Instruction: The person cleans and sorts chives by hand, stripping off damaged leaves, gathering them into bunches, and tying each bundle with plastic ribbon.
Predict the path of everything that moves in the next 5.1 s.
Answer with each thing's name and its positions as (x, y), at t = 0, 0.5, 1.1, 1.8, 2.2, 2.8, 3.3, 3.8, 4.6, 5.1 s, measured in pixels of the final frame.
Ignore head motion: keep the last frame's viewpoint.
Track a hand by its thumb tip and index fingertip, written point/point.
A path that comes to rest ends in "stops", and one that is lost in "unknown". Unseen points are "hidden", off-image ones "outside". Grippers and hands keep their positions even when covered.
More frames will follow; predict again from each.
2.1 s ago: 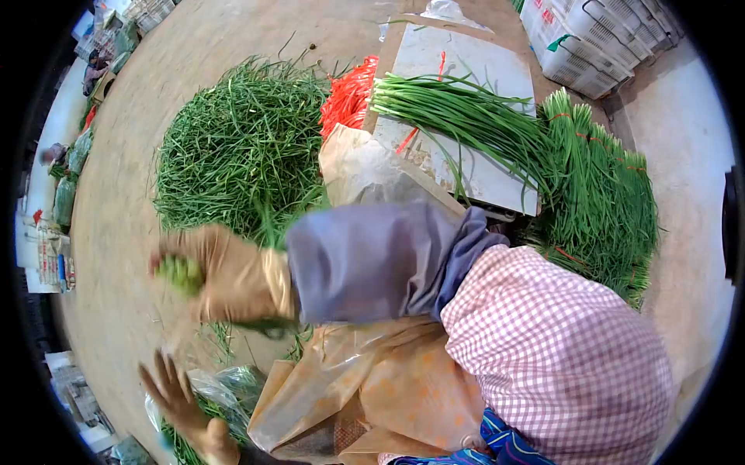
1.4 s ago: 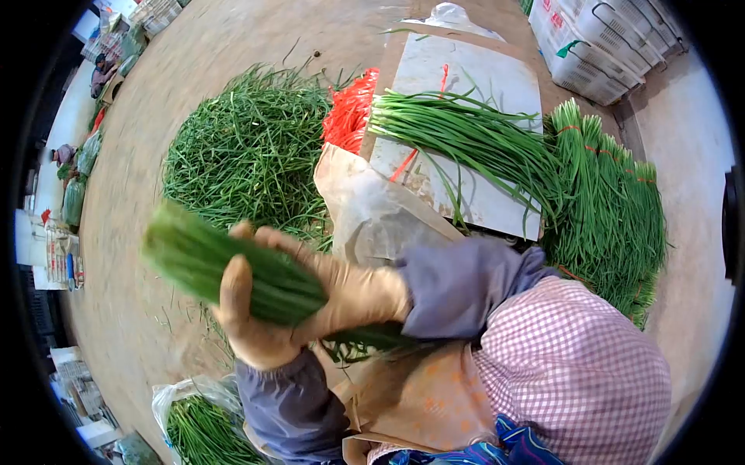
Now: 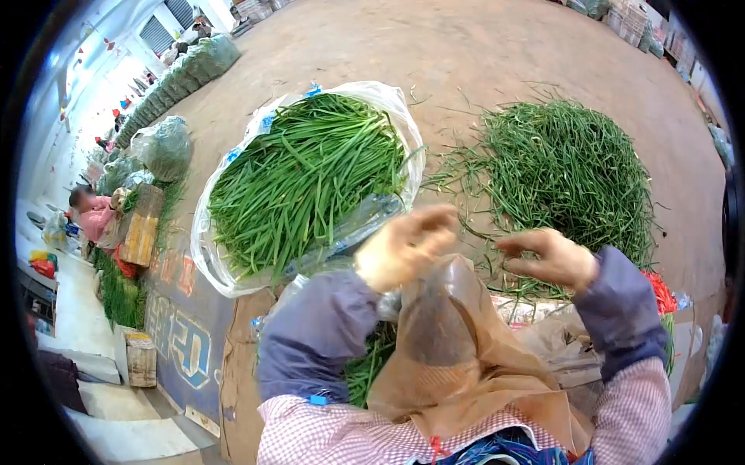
handful of chives: hidden (351, 145) (353, 142) (338, 137) (346, 151) (361, 164) (359, 192) (493, 262) (552, 337) (532, 312)
left hand: (449, 240)/(452, 212) (367, 154)/(354, 108) (355, 146)/(342, 119) (341, 146)/(328, 111) (349, 159)/(333, 124) (367, 191)/(343, 156) (336, 217)/(314, 199) (441, 326)/(446, 262) (578, 310)/(566, 305) (549, 311)/(536, 294)
right hand: (513, 268)/(502, 243) (412, 230)/(408, 226) (417, 224)/(412, 223) (374, 139)/(387, 127) (392, 139)/(386, 134) (360, 156)/(353, 129) (342, 183)/(346, 162) (572, 177)/(545, 167) (614, 253)/(595, 235) (553, 273)/(532, 274)

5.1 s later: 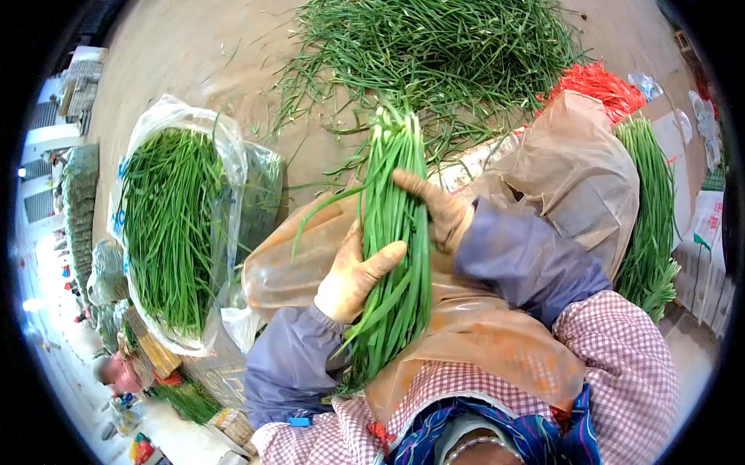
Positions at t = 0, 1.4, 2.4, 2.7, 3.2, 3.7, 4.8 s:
handful of chives: (396, 238) (339, 214) (322, 274) (324, 280) (349, 281) (365, 282) (380, 298)
left hand: (401, 244)/(390, 211) (345, 329)/(324, 289) (326, 365)/(304, 330) (330, 358)/(303, 325) (334, 360)/(303, 325) (340, 357)/(307, 327) (342, 364)/(317, 329)
right hand: (397, 173)/(375, 185) (371, 130)/(377, 86) (357, 116)/(355, 119) (332, 206)/(333, 179) (378, 220)/(370, 152) (407, 110)/(403, 105) (403, 187)/(401, 179)

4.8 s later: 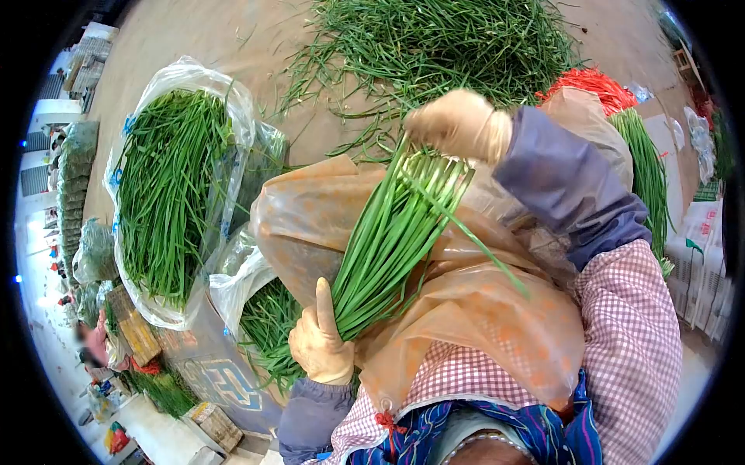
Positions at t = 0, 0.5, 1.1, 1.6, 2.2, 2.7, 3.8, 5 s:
handful of chives: (388, 248) (389, 251) (335, 236) (320, 233) (412, 245) (463, 240) (430, 231) (515, 129)
left hand: (338, 333)/(317, 280) (338, 327)/(323, 276) (348, 341)/(340, 315) (351, 337)/(343, 314) (367, 368)/(326, 275) (466, 247)/(439, 164) (401, 214)/(398, 213) (523, 95)/(505, 80)
right hand: (417, 137)/(415, 131) (412, 176)/(420, 166) (403, 127)/(373, 152) (429, 133)/(389, 157) (424, 159)/(370, 155) (509, 70)/(450, 88) (421, 173)/(413, 137) (563, 15)/outside

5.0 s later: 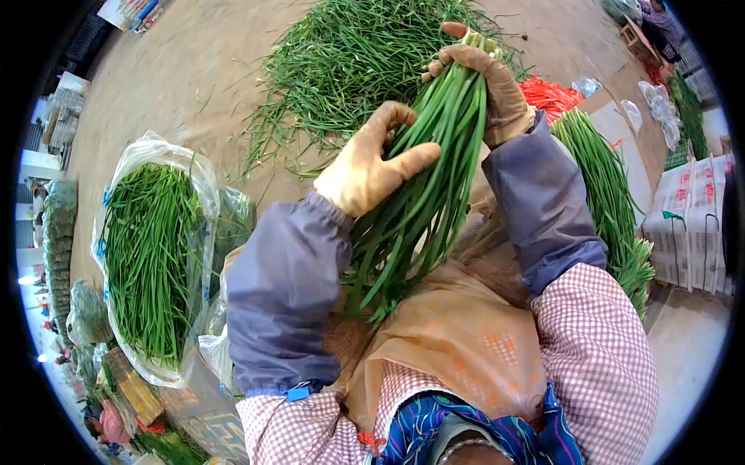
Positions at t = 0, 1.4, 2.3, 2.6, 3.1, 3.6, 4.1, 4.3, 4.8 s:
handful of chives: (428, 180) (447, 173) (670, 211) (626, 177) hidden hidden hidden hidden hidden
red plastic ribbon: hidden (618, 145) (618, 145) (618, 145) (618, 145) (618, 145) (618, 145) (528, 177) (553, 162)
left hand: (428, 148)/(416, 132) (475, 169)/(419, 96) (608, 143)/(590, 122) (572, 157)/(559, 153) (571, 156)/(567, 156) (555, 149)/(558, 155) (553, 144)/(564, 155) (558, 149)/(564, 155) (580, 174)/(578, 169)
right hand: (462, 51)/(448, 29) (429, 86)/(438, 61) (672, 203)/(656, 176) (612, 182)/(636, 153) (570, 184)/(609, 152) (580, 179)/(589, 152) (547, 185)/(546, 180) (576, 185)/(576, 184) (587, 161)/(586, 162)

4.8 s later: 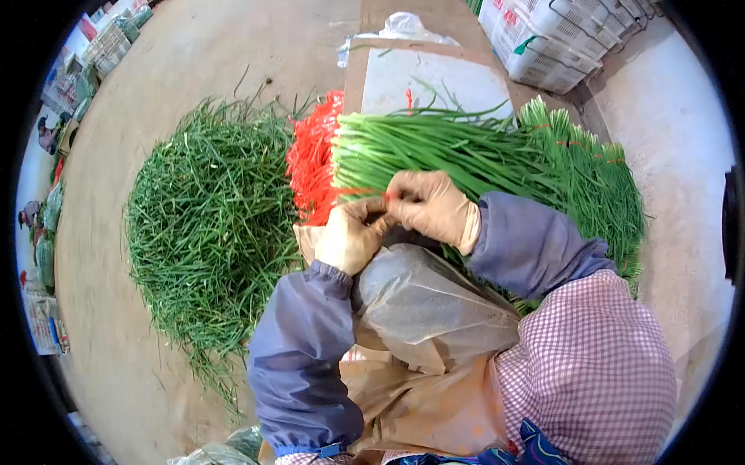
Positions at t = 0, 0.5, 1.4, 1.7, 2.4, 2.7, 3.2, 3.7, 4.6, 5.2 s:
large bundle of chives: (442, 157) (442, 157) (442, 157) (442, 157) (442, 157) (442, 157) (442, 157) (466, 166) (456, 122) (410, 86)
red plastic ribbon: (378, 194) (370, 195) (419, 219) (433, 215) (398, 157) (399, 156) (405, 155) (403, 167) (405, 178) (483, 100)
left hand: (398, 220)/(394, 208) (398, 213)/(395, 209) (423, 226)/(417, 221) (441, 207)/(443, 195) (431, 156)/(423, 160) (431, 156)/(424, 158) (432, 156)/(420, 151) (415, 212)/(403, 127) (406, 142)/(368, 94) (476, 157)/(386, 42)
right hand: (388, 208)/(390, 205) (414, 118)/(417, 116) (413, 122)/(413, 116) (418, 130)/(413, 126) (423, 141)/(416, 139) (423, 144)/(417, 138) (424, 143)/(418, 142) (407, 105)/(407, 100) (423, 214)/(421, 217) (501, 114)/(488, 93)

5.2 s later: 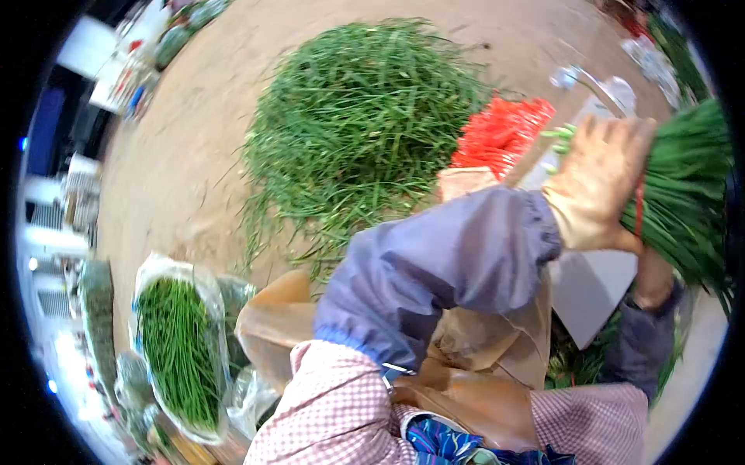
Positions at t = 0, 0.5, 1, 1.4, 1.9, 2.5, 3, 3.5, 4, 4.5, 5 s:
large bundle of chives: (663, 186) (618, 171) (596, 216) (622, 210) (604, 206) (611, 207) (610, 209) (600, 202) (638, 216) (603, 327) (646, 362)
red plastic ribbon: (639, 209) (562, 206) (561, 219) (624, 200) (571, 229) (611, 224) (575, 228) (555, 236) (643, 251) (597, 302) (655, 331)
left hand: (631, 249)/(642, 126) (583, 248)/(593, 151) (550, 235)/(578, 162) (559, 232)/(594, 185) (555, 223)/(580, 161) (557, 212)/(580, 156) (557, 219)/(580, 161) (519, 191)/(501, 127) (545, 275)/(537, 170) (602, 326)/(606, 255) (657, 352)/(676, 296)
right hand: (647, 233)/(651, 210) (595, 212)/(592, 212) (546, 267)/(540, 277) (621, 215)/(608, 224) (552, 267)/(550, 269) (607, 244)/(585, 253) (546, 306)/(551, 295) (565, 201)/(567, 153) (616, 232)/(637, 149) (659, 312)/(657, 252) (603, 352)/(660, 325)

